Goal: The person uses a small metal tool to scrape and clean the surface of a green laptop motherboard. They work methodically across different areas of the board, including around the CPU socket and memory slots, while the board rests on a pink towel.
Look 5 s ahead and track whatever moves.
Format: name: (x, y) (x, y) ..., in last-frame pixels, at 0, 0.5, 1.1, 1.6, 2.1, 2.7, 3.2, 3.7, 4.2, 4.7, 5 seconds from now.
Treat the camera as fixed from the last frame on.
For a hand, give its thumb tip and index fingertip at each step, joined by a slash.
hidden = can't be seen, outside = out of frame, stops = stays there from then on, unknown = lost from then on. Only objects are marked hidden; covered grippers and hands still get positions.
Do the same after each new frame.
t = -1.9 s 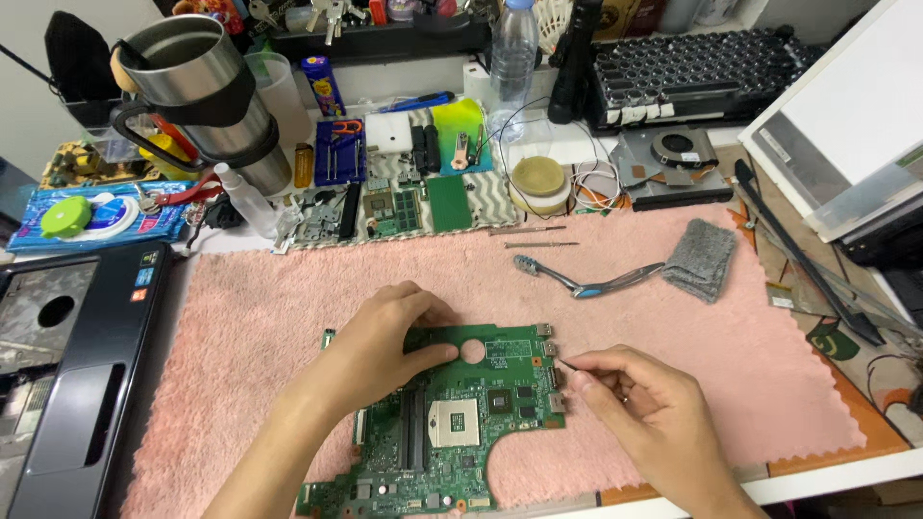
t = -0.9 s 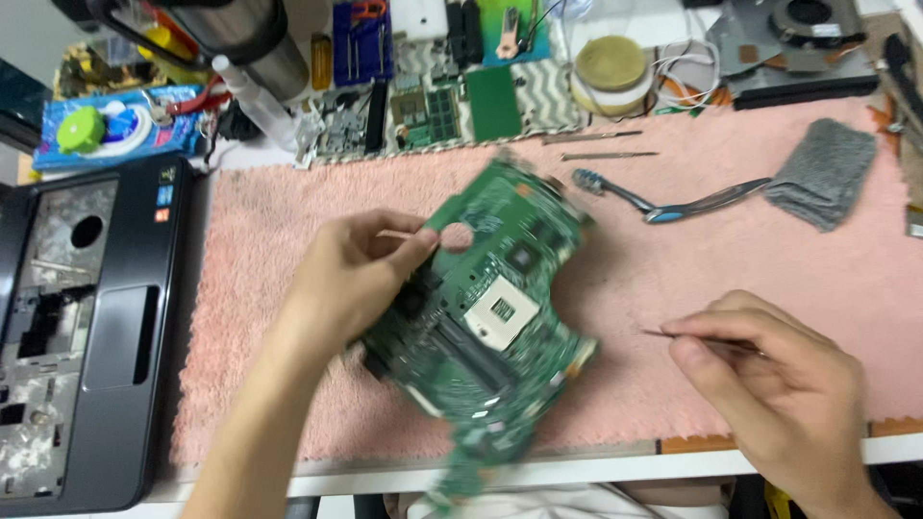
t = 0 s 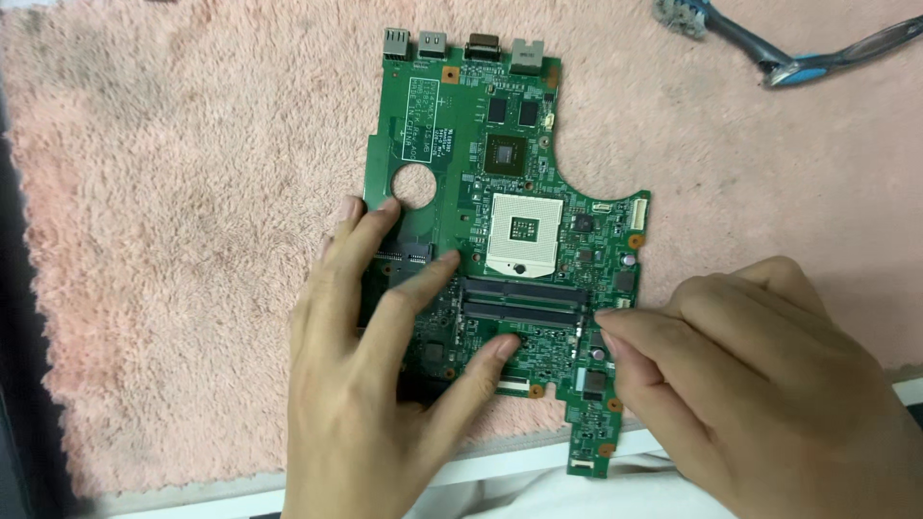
green laptop motherboard: (505, 267) (502, 268) (503, 263) (505, 260) (502, 262) (504, 259) (503, 258) (494, 262) (479, 262) stops
small silver precision screwdriver: (603, 323) (604, 309) (599, 306) (599, 305) (601, 301) (598, 299) (589, 300) (558, 301) (538, 298) stops
left hand: (509, 339)/(454, 261) (504, 337)/(467, 282) (508, 334)/(469, 291) (509, 334)/(471, 291) (510, 333)/(471, 295) (513, 335)/(473, 294) (514, 334)/(471, 294) (508, 338)/(466, 298) (497, 337)/(454, 300) (499, 339)/(449, 291) (495, 338)/(445, 288)
right hand: (612, 347)/(608, 324) (627, 352)/(621, 317) (628, 341)/(611, 308) (627, 322)/(615, 314) (630, 312)/(626, 323) (626, 301)/(626, 317) (616, 297)/(615, 318) (580, 308)/(586, 325) (554, 296)/(568, 317) stops

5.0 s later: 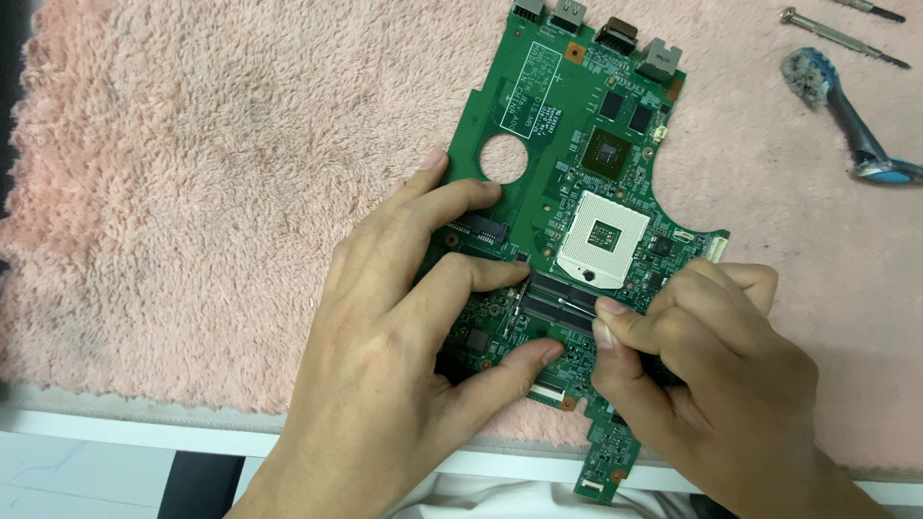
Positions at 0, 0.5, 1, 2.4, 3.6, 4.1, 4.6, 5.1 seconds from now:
green laptop motherboard: (567, 259) (566, 258) (564, 259) (585, 291) (563, 277) (556, 265) stops
small silver precision screwdriver: (588, 311) (566, 305) (559, 305) (799, 345) (737, 367) (644, 320) (545, 316) (542, 318)
left hand: (559, 344)/(521, 276) (558, 345)/(528, 272) (551, 340)/(525, 271) (568, 355)/(559, 295) (559, 445)/(525, 281) (551, 424)/(523, 276) stops
right hand: (602, 318)/(618, 337) (584, 307)/(597, 334) (576, 300)/(600, 343) (780, 354)/(743, 343) (693, 355)/(673, 344) (611, 328)/(572, 315) (575, 337)/(556, 313) (572, 379)/(551, 331)

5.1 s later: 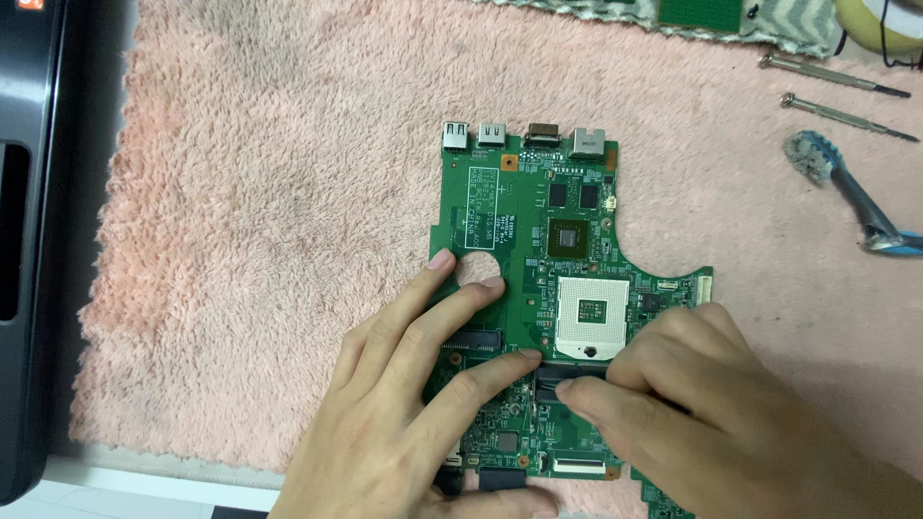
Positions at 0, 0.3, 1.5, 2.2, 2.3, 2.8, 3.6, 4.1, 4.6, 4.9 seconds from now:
small silver precision screwdriver: (552, 388) (549, 386) (589, 386) (553, 385) (553, 384) (561, 384) (592, 387) (589, 389) (583, 388) (572, 387)
left hand: (552, 506)/(534, 355) (553, 504)/(538, 355) (567, 497)/(538, 359) stops
right hand: (581, 450)/(561, 400) outside/(558, 404) (630, 433)/(596, 388) (575, 514)/(566, 396) (575, 515)/(567, 397) outside/(570, 395) (631, 454)/(604, 397) outside/(599, 398) (612, 487)/(596, 396) outside/(583, 400)

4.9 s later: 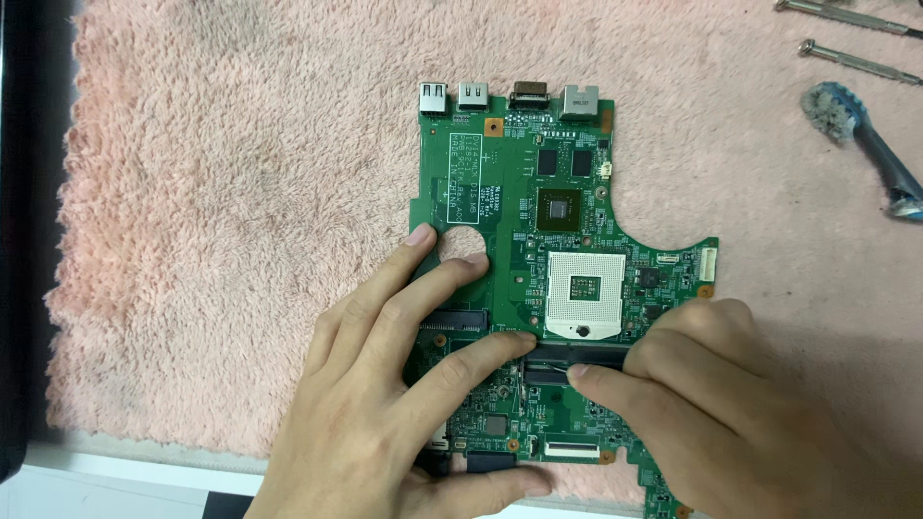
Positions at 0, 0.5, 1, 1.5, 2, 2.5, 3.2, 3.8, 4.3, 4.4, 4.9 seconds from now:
green laptop motherboard: (555, 327) (554, 328) (557, 327) (562, 326) (574, 319) (581, 330) (616, 450) (634, 347) (595, 311) (589, 305) (583, 296)
small silver precision screwdriver: (564, 371) (540, 371) (782, 373) (729, 315) (759, 297) (898, 243) outside outside (723, 366) (696, 360) (636, 323)
left hand: (549, 484)/(527, 341) (545, 487)/(527, 339) (548, 493)/(528, 342) (555, 495)/(529, 337) (555, 455)/(539, 325) (619, 397)/(708, 286) (745, 454)/(679, 340) (543, 244)/(561, 192) (578, 375)/(557, 324) (598, 396)/(578, 322) (599, 384)/(588, 318)
right hand: outside/(576, 384) outside/(550, 383) (728, 367)/(684, 349) (700, 331)/(651, 330) (727, 311)/(715, 289) (891, 231)/(879, 214) outside outside (697, 341)/(674, 330) (669, 331)/(653, 313) (656, 323)/(632, 310)

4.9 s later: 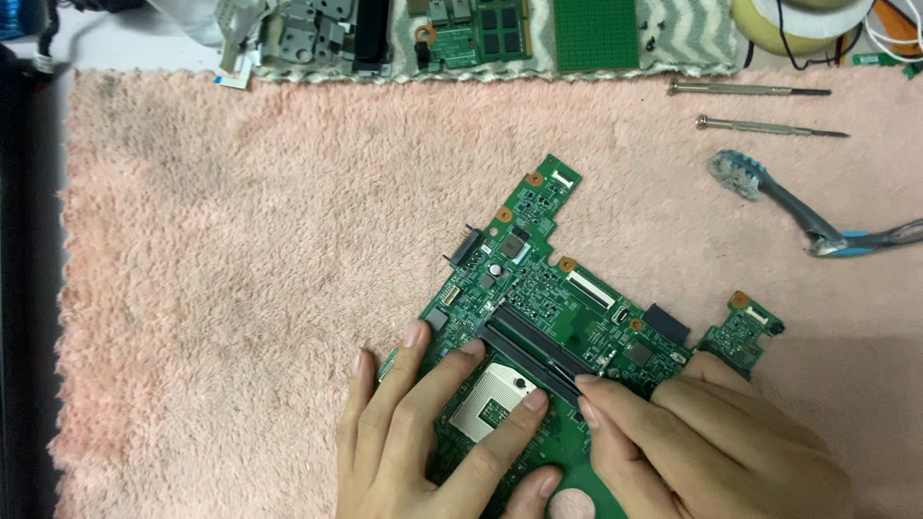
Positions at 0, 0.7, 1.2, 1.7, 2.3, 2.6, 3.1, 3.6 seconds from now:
small silver precision screwdriver: (591, 398) (578, 385) (564, 368) (566, 374) (553, 366) (545, 361) (540, 348) (525, 341)
right hand: (608, 396)/(586, 385) (613, 387)/(584, 380) (590, 387)/(573, 367) (589, 387)/(575, 372) (578, 388)/(567, 357) (573, 398)/(557, 350) (573, 392)/(550, 343) (556, 377)/(531, 338)

